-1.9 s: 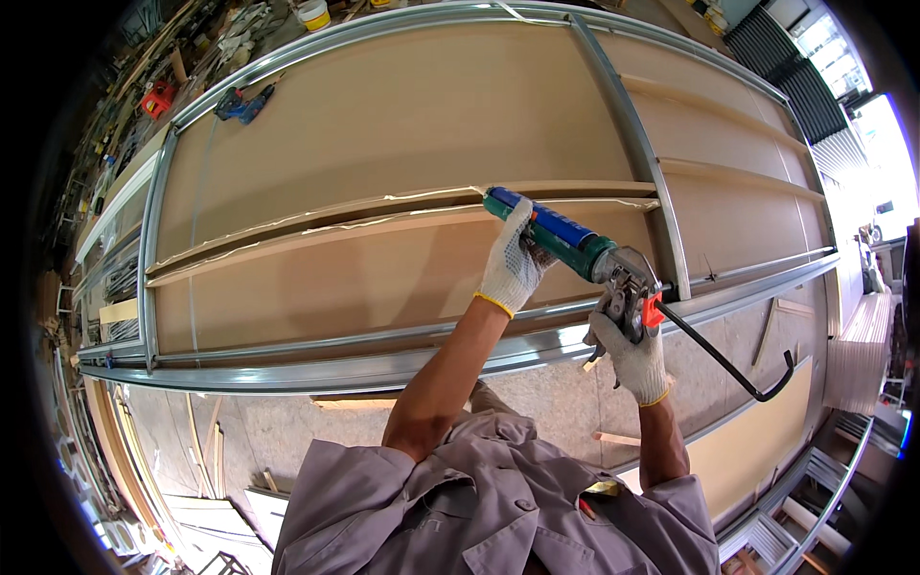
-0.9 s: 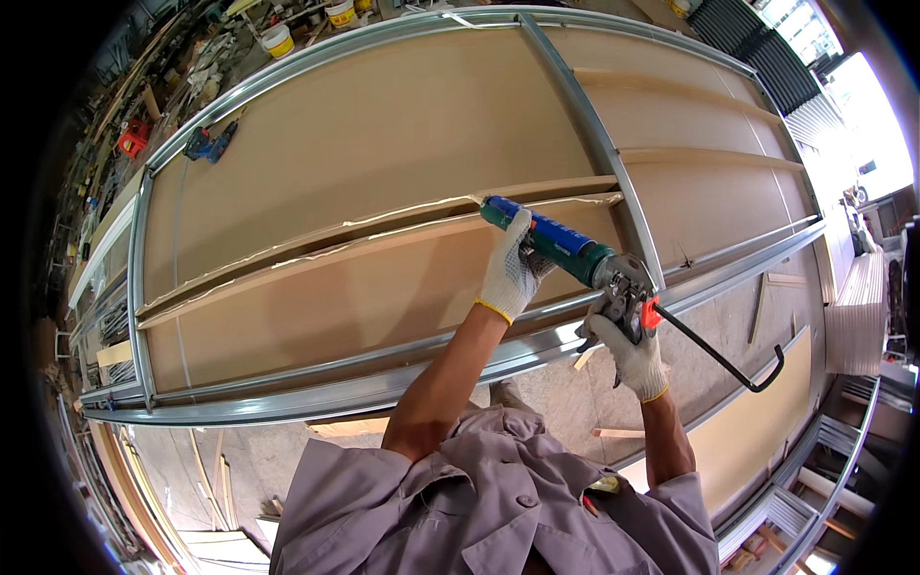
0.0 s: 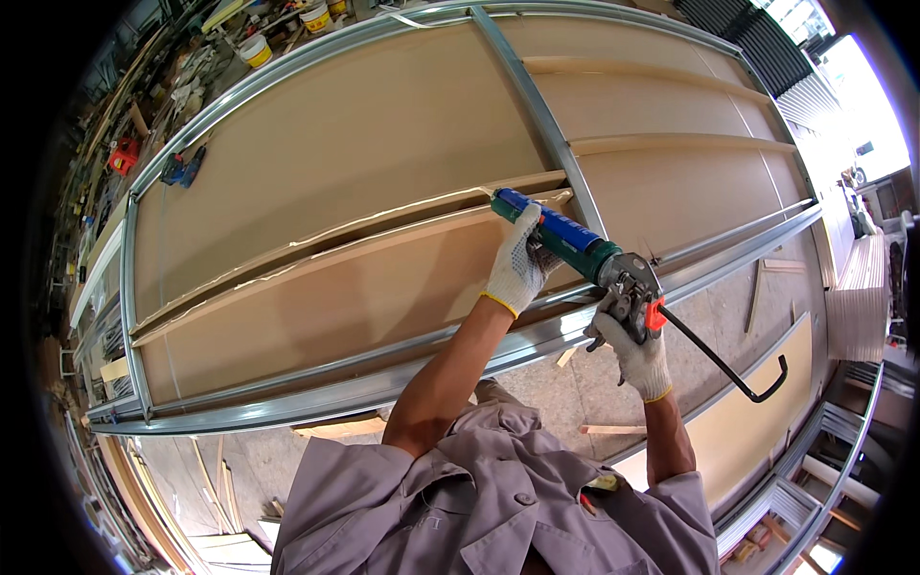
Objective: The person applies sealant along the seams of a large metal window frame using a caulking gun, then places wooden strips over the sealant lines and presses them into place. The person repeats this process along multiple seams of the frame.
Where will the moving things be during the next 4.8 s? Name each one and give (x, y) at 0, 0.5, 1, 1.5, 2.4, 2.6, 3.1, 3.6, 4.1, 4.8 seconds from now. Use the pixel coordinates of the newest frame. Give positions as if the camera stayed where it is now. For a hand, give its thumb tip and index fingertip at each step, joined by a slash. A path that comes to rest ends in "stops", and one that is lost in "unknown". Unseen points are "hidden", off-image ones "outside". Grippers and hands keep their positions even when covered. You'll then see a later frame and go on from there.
caulking gun with blue-green cartridge: (592, 254) (629, 253) (648, 249) (671, 261) (405, 311) (335, 356) (299, 418) (387, 440) (570, 449) (567, 434)
left hand: (532, 207)/(541, 212) (578, 200)/(581, 208) (605, 199)/(606, 205) (626, 185)/(630, 197) (318, 288)/(352, 267) (245, 350)/(278, 323) (241, 397)/(247, 389) (344, 417)/(337, 394) (557, 428)/(549, 419) (540, 410)/(537, 410)
right hand: (597, 320)/(601, 312) (629, 314)/(634, 304) (650, 308)/(652, 305) (662, 329)/(663, 307) (501, 356)/(476, 351) (428, 410)/(412, 373) (372, 445)/(374, 427) (431, 446)/(430, 438) (591, 447)/(584, 443) (565, 453)/(557, 457)

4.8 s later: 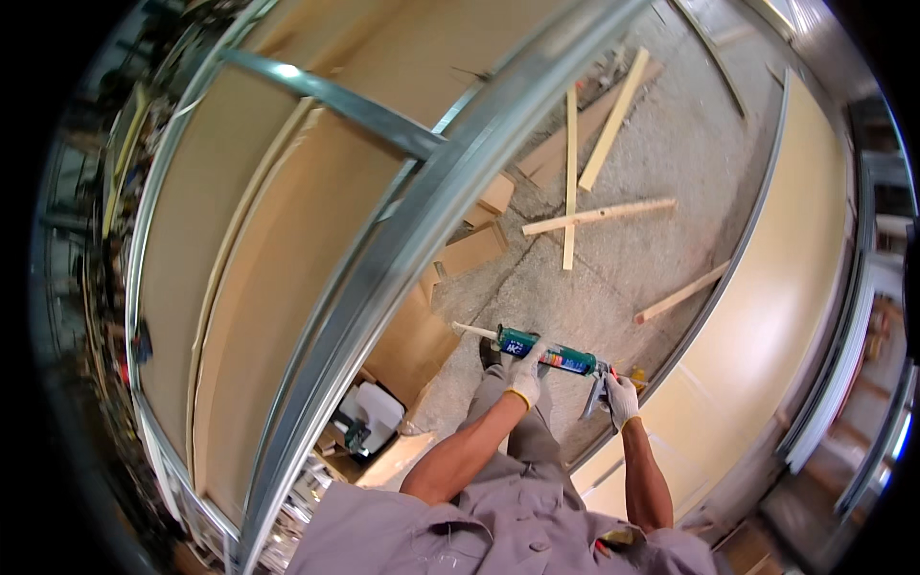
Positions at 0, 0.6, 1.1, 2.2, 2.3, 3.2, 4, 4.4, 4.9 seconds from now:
caulking gun with blue-green cartridge: (569, 359) (511, 294) (472, 258) (464, 269) (464, 269) hidden hidden hidden hidden
long wooden strip: (224, 256) (224, 256) (224, 256) (224, 256) (224, 256) (224, 256) (224, 256) (224, 256) (227, 372)
left hand: (540, 340)/(540, 340) (486, 278)/(484, 279) (443, 241)/(446, 245) (508, 402)/(501, 391) (486, 417)/(478, 401) (233, 447)/(214, 446) (192, 397)/(186, 380) (191, 411)/(186, 394) (194, 412)/(189, 394)
right hand: (609, 370)/(603, 377) (531, 321)/(530, 323) (492, 286)/(504, 277) (535, 351)/(532, 343) (548, 347)/(547, 337) (247, 339)/(225, 309) (195, 315)/(188, 297) (201, 359)/(196, 345) (207, 362)/(206, 351)

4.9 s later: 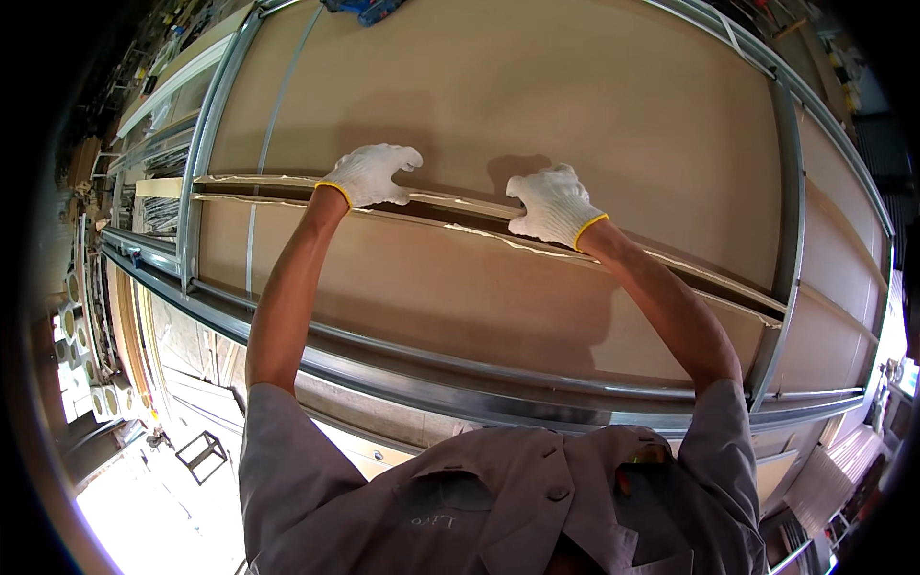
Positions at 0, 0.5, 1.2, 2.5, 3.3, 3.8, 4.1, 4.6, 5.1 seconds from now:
long wooden strip: (469, 204) (462, 199) (469, 189) (579, 162) (593, 66) (582, 50) (580, 66) (572, 73) (569, 77)
left hand: (399, 198)/(410, 165) (392, 197)/(411, 167) (397, 183)/(412, 159) (288, 110)/(312, 69) (230, 72)/(252, 24) (369, 43)/(382, 20) (393, 51)/(406, 33) (401, 62)/(412, 44) (408, 61)/(416, 44)
right hand: (523, 219)/(523, 199) (522, 213)/(522, 199) (530, 211)/(529, 158) (525, 181)/(531, 164) (549, 64)/(554, 45) (599, 56)/(616, 47) (597, 73)/(608, 62) (593, 80)/(604, 72) (590, 83)/(603, 76)

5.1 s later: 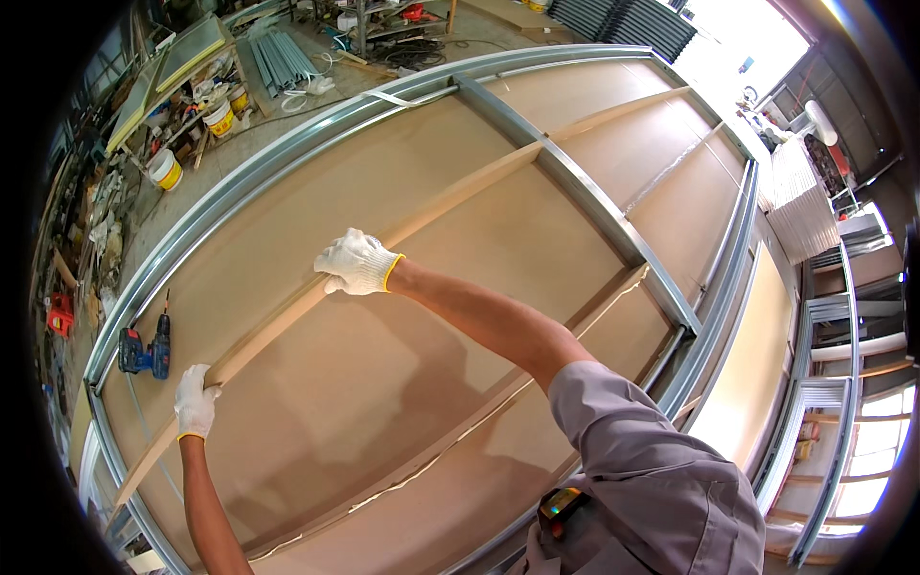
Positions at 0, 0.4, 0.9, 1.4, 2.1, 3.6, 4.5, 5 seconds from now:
long wooden strip: (319, 286) (310, 301) (278, 323) (283, 319) (318, 301) (336, 271) (282, 289) (282, 289)
left hand: (213, 390)/(205, 371) (220, 392)/(211, 372) (239, 373)/(232, 354) (245, 369)/(238, 350) (196, 408)/(193, 387) (189, 403)/(186, 383) (332, 557)/(285, 541) (315, 516)/(300, 489)
right hand: (330, 291)/(333, 273) (347, 271)/(345, 251) (428, 209)/(422, 195) (438, 211)/(429, 191) (451, 206)/(435, 190) (434, 216)/(424, 196) (536, 424)/(519, 389) (477, 441)/(448, 409)

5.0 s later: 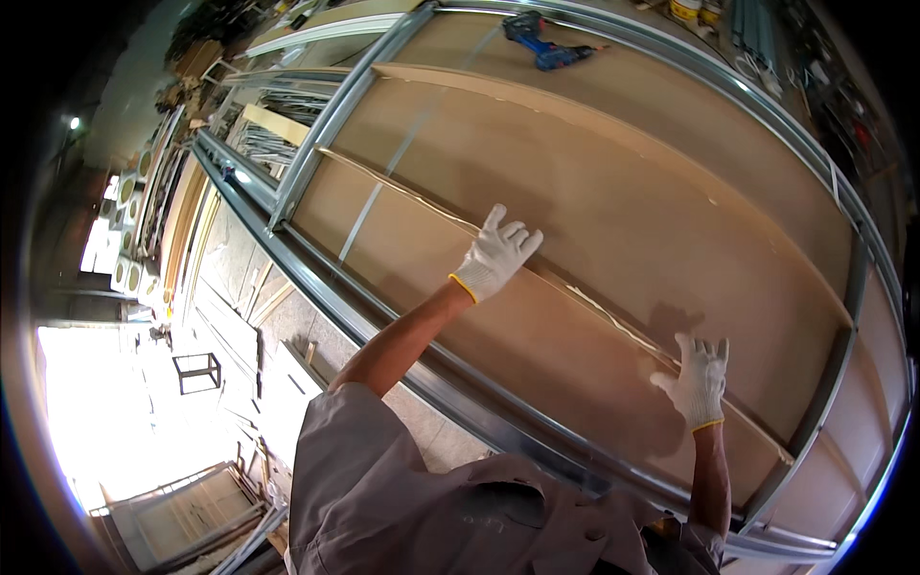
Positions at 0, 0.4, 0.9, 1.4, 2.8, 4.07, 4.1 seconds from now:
long wooden strip: (566, 289) (565, 285) (569, 283) (561, 280) (583, 276) (594, 299) (600, 296)
left hand: (509, 253)/(533, 231) (507, 250)/(526, 238) (512, 256)/(537, 213) (505, 257)/(529, 248) (526, 229)/(526, 252) (515, 235)/(501, 232) (507, 234)/(491, 213)
right hand: (660, 376)/(680, 341) (668, 370)/(681, 348) (681, 366)/(690, 359) (683, 397)/(700, 384) (720, 380)/(712, 351) (681, 369)/(675, 347) (676, 363)/(670, 342)

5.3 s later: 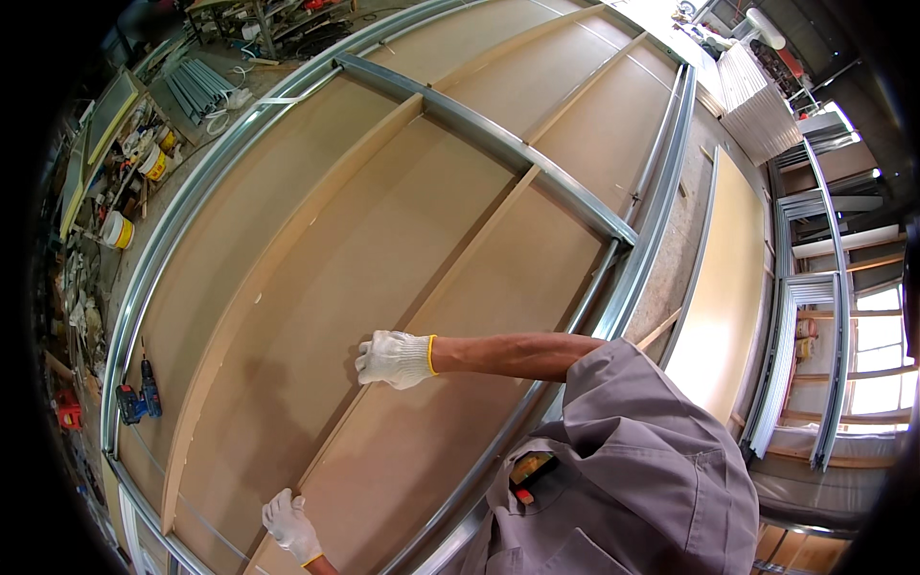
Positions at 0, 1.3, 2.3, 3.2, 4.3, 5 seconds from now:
long wooden strip: (374, 377) (388, 357) (384, 358) (376, 364) (324, 439) (315, 449)
left hand: (297, 503)/(285, 495) (250, 511)/(258, 518) (269, 523)/(253, 519) (261, 538)/(254, 534) (300, 529)/(275, 532) (380, 553)/(367, 565)
right hand: (384, 377)/(370, 381) (479, 187)/(490, 195) (474, 220)/(476, 198) (484, 234)/(480, 222) (470, 262)/(446, 234) (306, 482)/(283, 469)

